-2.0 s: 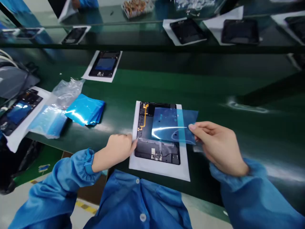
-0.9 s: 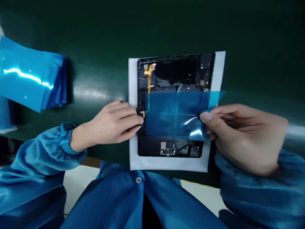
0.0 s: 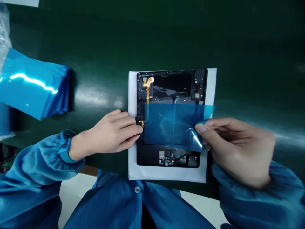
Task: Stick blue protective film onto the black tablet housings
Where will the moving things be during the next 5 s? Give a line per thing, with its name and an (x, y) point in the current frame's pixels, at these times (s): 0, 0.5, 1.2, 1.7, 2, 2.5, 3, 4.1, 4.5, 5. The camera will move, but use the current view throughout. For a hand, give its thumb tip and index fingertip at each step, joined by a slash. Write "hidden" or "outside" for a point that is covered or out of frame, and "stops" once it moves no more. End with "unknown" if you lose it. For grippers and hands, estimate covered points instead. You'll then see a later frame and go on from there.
black tablet housing on white sheet: (171, 120) (168, 121) (168, 121) (167, 120) (163, 122) (163, 122) (163, 122) (163, 122) (162, 126) (168, 145)
blue protective film: (176, 124) (174, 124) (172, 124) (174, 124) (169, 122) (164, 127) (164, 127) (164, 127) (164, 126) (167, 145)
left hand: (139, 134)/(139, 133) (138, 134)/(138, 133) (137, 132)/(139, 132) (148, 133)/(152, 127) (172, 129)/(182, 125) (142, 145)/(148, 90) (144, 145)/(149, 90) (141, 139)/(145, 86) (159, 83)/(157, 59) (151, 74)/(151, 84)
right hand: (193, 126)/(198, 125) (192, 125)/(195, 126) (193, 125)/(196, 124) (213, 118)/(206, 113) (218, 113)/(211, 113) (153, 140)/(146, 118) (157, 132)/(156, 114) (174, 140)/(171, 127) (202, 140)/(197, 129) (199, 143)/(224, 133)

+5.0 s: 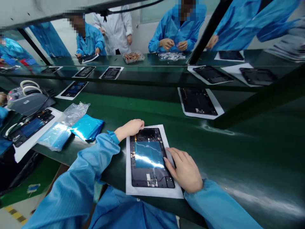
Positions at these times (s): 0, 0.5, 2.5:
black tablet housing on white sheet: (151, 157) (140, 124) (118, 104)
blue protective film: (149, 155) (139, 125) (118, 105)
black tablet housing on white sheet: (198, 101) (198, 101) (152, 126)
left hand: (141, 125)/(142, 129) (127, 101)/(127, 100) (134, 127)/(140, 136)
right hand: (167, 157)/(163, 142) (159, 137)/(158, 141) (168, 138)/(170, 144)

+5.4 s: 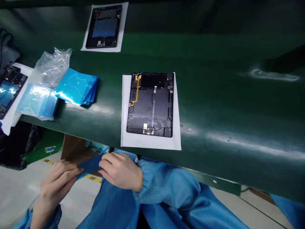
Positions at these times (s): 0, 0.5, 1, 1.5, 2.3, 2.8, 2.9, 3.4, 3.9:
black tablet housing on white sheet: (151, 104) (151, 104) (163, 108) (163, 102) (164, 101) (163, 102) stops
blue protective film: (91, 165) (152, 122) (169, 107) (170, 110) (169, 109) (169, 111) (169, 110) (166, 110) (166, 110)
left hand: (74, 171)/(84, 170) (122, 121)/(114, 124) (140, 126)/(134, 129) (141, 114)/(141, 116) stops
right hand: (100, 168)/(102, 167) (169, 130)/(168, 133) (179, 107)/(186, 109) (180, 107)/(184, 111) stops

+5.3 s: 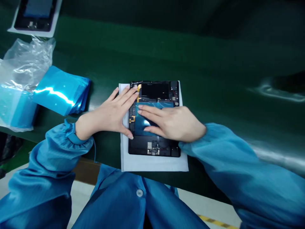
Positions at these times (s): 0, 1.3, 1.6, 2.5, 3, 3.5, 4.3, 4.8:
black tablet housing on white sheet: (154, 118) (154, 118) (154, 118) (154, 118) (151, 123) (153, 129) (174, 105) outside
blue protective film: (154, 119) (154, 119) (154, 119) (154, 119) (152, 124) (155, 130) (176, 106) outside
left hand: (134, 137)/(138, 94) (134, 135)/(137, 92) (133, 135)/(136, 91) (134, 132)/(140, 91) (146, 87)/(146, 85) (140, 84)/(138, 86) (126, 41)/(123, 39) (137, 78)/(136, 70)
right hand: (143, 129)/(138, 113) (160, 141)/(163, 127) (159, 129)/(161, 114) (162, 131)/(158, 126) (177, 116)/(170, 107) (176, 115)/(169, 107) (178, 115)/(174, 118) (201, 43)/(207, 49)

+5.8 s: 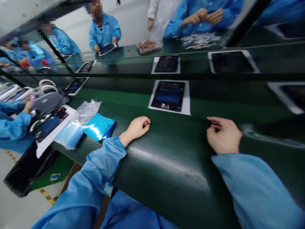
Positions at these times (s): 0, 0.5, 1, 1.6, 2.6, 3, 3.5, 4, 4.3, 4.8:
black tablet housing on white sheet: (295, 97) (295, 97) (295, 97) (295, 97) (295, 97) (295, 97) (295, 97) (295, 97) (247, 99) (237, 99)
left hand: (146, 126)/(149, 125) (146, 125)/(148, 124) (150, 125)/(148, 124) (146, 125)/(149, 125) (148, 125)/(148, 124) (148, 125)/(148, 124) (146, 125)/(149, 124) (147, 125)/(149, 124) (148, 125)/(150, 124) (161, 121)/(163, 121)
right hand: (210, 127)/(207, 118) (211, 129)/(209, 117) (210, 127)/(207, 118) (210, 126)/(206, 120) (208, 128)/(217, 133) (209, 131)/(217, 135) (207, 129)/(211, 132) (209, 122)/(210, 119) (228, 113)/(227, 111) (218, 102)/(214, 99)

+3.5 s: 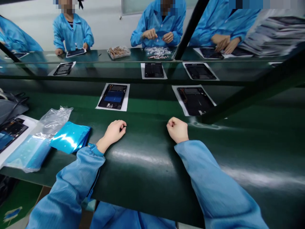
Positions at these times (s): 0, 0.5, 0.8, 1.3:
black tablet housing on white sheet: (196, 101) (196, 101) (185, 101) (176, 103)
left hand: (123, 128)/(126, 127) (124, 128)/(126, 127) (125, 128)/(127, 127) (136, 123)/(137, 123)
right hand: (170, 125)/(172, 127) (170, 119)/(171, 116) (181, 111)/(180, 109) (173, 103)/(171, 101)

